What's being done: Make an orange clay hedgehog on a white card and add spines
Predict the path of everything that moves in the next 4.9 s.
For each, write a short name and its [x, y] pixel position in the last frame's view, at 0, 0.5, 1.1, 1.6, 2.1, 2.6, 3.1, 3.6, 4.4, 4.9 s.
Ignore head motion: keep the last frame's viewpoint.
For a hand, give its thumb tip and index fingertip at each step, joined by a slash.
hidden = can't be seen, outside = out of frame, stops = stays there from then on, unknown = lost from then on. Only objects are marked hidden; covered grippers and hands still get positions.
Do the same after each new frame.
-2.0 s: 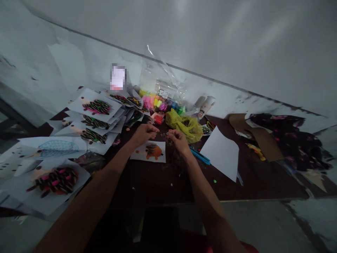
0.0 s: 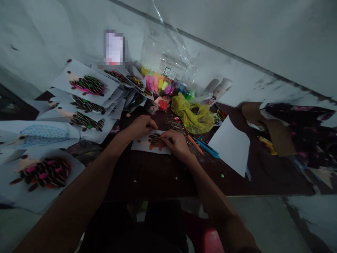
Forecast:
striped sunflower seed: hidden hidden hidden hidden hidden hidden [169, 125] [165, 138] [161, 139] [161, 140]
right hand: [162, 137]/[159, 138] [161, 137]/[157, 139] [162, 138]/[160, 139] [172, 132]/[169, 133] [170, 117]/[168, 118] [168, 110]/[168, 110] [173, 127]/[168, 125] [168, 138]/[165, 138] [164, 141]/[161, 141] [163, 140]/[160, 142]

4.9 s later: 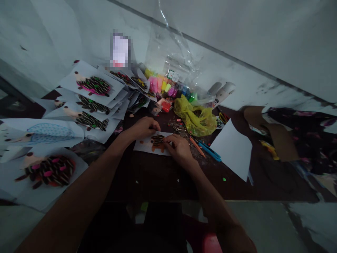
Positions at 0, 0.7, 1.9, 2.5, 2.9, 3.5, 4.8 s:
left hand: [153, 131]/[159, 132] [153, 131]/[159, 131] [146, 131]/[153, 133] stops
right hand: [165, 142]/[162, 143] [164, 141]/[162, 144] [155, 151]/[150, 149] [155, 151]/[151, 150] [157, 152]/[151, 149] [155, 153]/[150, 151] [160, 149]/[153, 148]

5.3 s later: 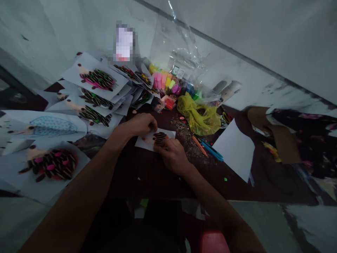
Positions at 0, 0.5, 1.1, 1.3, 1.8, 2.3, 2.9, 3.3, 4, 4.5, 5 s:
striped sunflower seed: hidden hidden hidden hidden hidden [175, 126] [170, 131] [169, 136] [167, 137] [167, 136] hidden
left hand: [148, 128]/[155, 131] [148, 128]/[155, 131] [151, 125]/[156, 126] [154, 126]/[158, 127] [155, 127]/[157, 129] [155, 127]/[159, 128] [156, 127]/[160, 129] stops
right hand: [159, 149]/[154, 147] [161, 149]/[153, 148] [178, 134]/[175, 136] [180, 131]/[177, 132] [177, 126]/[176, 126] [179, 127]/[174, 124] [174, 132]/[170, 131] [173, 136]/[170, 137] [170, 136]/[168, 137] [169, 135]/[166, 139] [174, 132]/[171, 133]

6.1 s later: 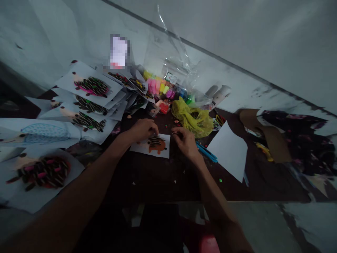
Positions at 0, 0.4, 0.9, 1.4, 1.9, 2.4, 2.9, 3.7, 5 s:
striped sunflower seed: [171, 131] [164, 135] [163, 141] [163, 141] [162, 141] hidden hidden hidden hidden
right hand: [174, 134]/[171, 131] [171, 139]/[164, 137] [166, 142]/[162, 142] [164, 142]/[161, 143] [164, 141]/[161, 145] [174, 135]/[171, 136] [178, 130]/[174, 131] [176, 131]/[174, 131] [170, 142]/[166, 142]

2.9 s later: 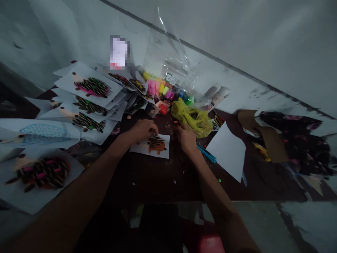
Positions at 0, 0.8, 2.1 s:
right hand: [178, 130]/[174, 131] [175, 131]/[174, 131] [170, 143]/[166, 142]

